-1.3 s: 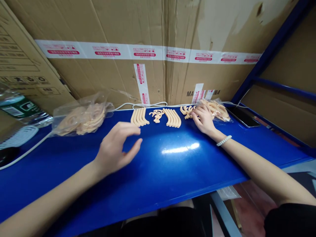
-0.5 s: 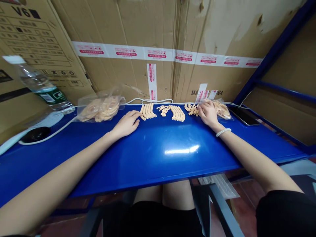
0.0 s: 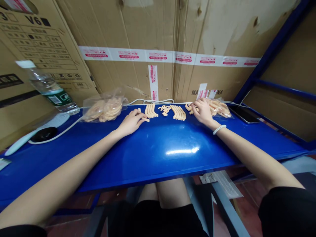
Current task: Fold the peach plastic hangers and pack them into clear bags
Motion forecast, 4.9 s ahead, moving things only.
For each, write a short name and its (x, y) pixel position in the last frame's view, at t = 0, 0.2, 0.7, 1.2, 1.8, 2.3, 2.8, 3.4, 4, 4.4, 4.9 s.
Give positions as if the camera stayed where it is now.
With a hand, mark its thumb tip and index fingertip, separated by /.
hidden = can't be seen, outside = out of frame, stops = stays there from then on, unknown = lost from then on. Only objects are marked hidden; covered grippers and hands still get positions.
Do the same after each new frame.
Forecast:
peach plastic hanger arm: (141, 115) (142, 116) (146, 116) (155, 120) (151, 124) (150, 126) (150, 126) (151, 126) (151, 121) (151, 121) (148, 120)
peach plastic hanger hook: (165, 109) (165, 109) (165, 107) (171, 110) (176, 111) (170, 114) (170, 114) (172, 114) (172, 114) (167, 114) (163, 111)
left hand: (145, 119)/(147, 119) (145, 119)/(147, 119) (151, 117)/(151, 118) (158, 124)/(150, 110) (161, 126)/(155, 127) (160, 127)/(154, 129) (159, 127)/(154, 130) (160, 128)/(154, 130) (158, 125)/(153, 120) (163, 129)/(158, 119) (161, 126)/(154, 120)
right hand: (191, 105)/(190, 109) (175, 107)/(172, 107) (165, 111)/(163, 111) (167, 107)/(168, 108) (166, 121)/(168, 119) (165, 125)/(166, 125) (166, 126)/(167, 124) (165, 126)/(168, 124) (163, 125)/(167, 125) (163, 122)/(164, 123) (174, 118)/(172, 118)

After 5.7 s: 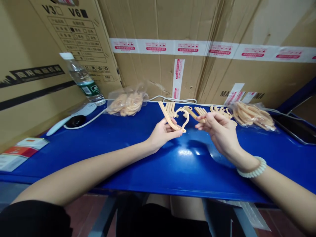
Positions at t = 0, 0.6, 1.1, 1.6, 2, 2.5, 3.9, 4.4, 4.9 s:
peach plastic hanger arm: (169, 120) (169, 121) (171, 123) (171, 124) (161, 120) (175, 134) (174, 130) stops
peach plastic hanger hook: (186, 113) (180, 118) (179, 125) (187, 121) (182, 109) (188, 120) stops
peach plastic hanger arm: (195, 116) (197, 119) (198, 121) (201, 125) (200, 129) (203, 136) (208, 134) stops
left hand: (185, 133)/(175, 123) (185, 136)/(176, 125) (186, 141)/(177, 130) (184, 141)/(176, 131) (176, 125)/(170, 122) (170, 133)/(166, 131) unknown

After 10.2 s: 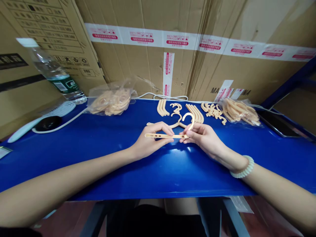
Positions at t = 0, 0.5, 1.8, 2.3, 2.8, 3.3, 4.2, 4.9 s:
peach plastic hanger arm: (163, 136) (163, 133) (161, 122) (159, 119) (159, 121) (160, 122) (157, 122) (164, 131)
peach plastic hanger hook: (191, 117) (192, 118) (182, 115) (181, 114) (178, 117) (176, 123) (175, 112) (183, 116)
peach plastic hanger arm: (191, 111) (191, 111) (193, 111) (193, 112) (194, 119) (194, 125) (194, 127) (195, 133)
left hand: (173, 139)/(171, 138) (173, 137)/(171, 135) (176, 136)/(171, 129) (175, 135)/(170, 128) (175, 136)/(169, 129) (175, 140)/(170, 133) (172, 133)/(167, 129) (158, 128)/(154, 125)
right hand: (184, 132)/(185, 133) (181, 133)/(184, 133) (193, 115)/(191, 115) (198, 117)/(197, 109) (183, 133)/(184, 126) (181, 138)/(181, 133) (186, 132)/(187, 129) (204, 132)/(207, 133)

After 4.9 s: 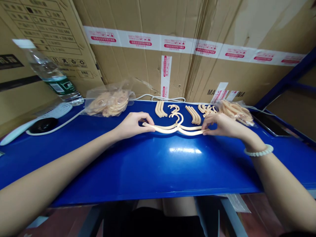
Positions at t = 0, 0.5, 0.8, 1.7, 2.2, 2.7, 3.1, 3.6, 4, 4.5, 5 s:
left hand: (156, 129)/(153, 126) (157, 130)/(158, 125) (158, 130)/(160, 129) (148, 119)/(149, 122) (143, 119)/(147, 121) (142, 116)/(144, 118) (143, 116)/(144, 116) (142, 119)/(145, 119) (142, 115)/(145, 116) (140, 119)/(142, 122) (144, 118)/(146, 120)
right hand: (202, 132)/(204, 133) (201, 134)/(200, 128) (201, 135)/(203, 133) (207, 136)/(206, 129) stops

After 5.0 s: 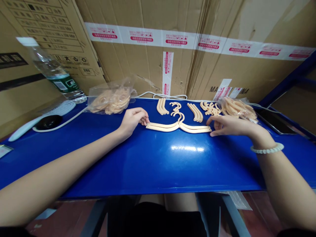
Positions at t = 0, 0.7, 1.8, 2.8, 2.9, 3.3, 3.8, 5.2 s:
peach plastic hanger arm: (158, 107) (158, 107) (158, 107) (159, 107) (159, 107) (156, 105) (155, 105) (157, 130)
peach plastic hanger hook: (176, 104) (176, 104) (176, 104) (176, 104) (176, 104) (178, 102) (193, 112) (187, 116)
left hand: (146, 116)/(148, 117) (147, 116)/(150, 115) (148, 108)/(145, 116) (156, 113)/(162, 110) (156, 113)/(162, 111) (156, 113)/(160, 112) (157, 112)/(159, 113) (171, 135)/(164, 137)
right hand: (209, 134)/(208, 127) (209, 134)/(208, 127) (211, 135)/(208, 127) (177, 111)/(173, 110) (176, 112)/(173, 111) (176, 106)/(177, 105) (190, 115)/(187, 112) (181, 132)/(180, 132)

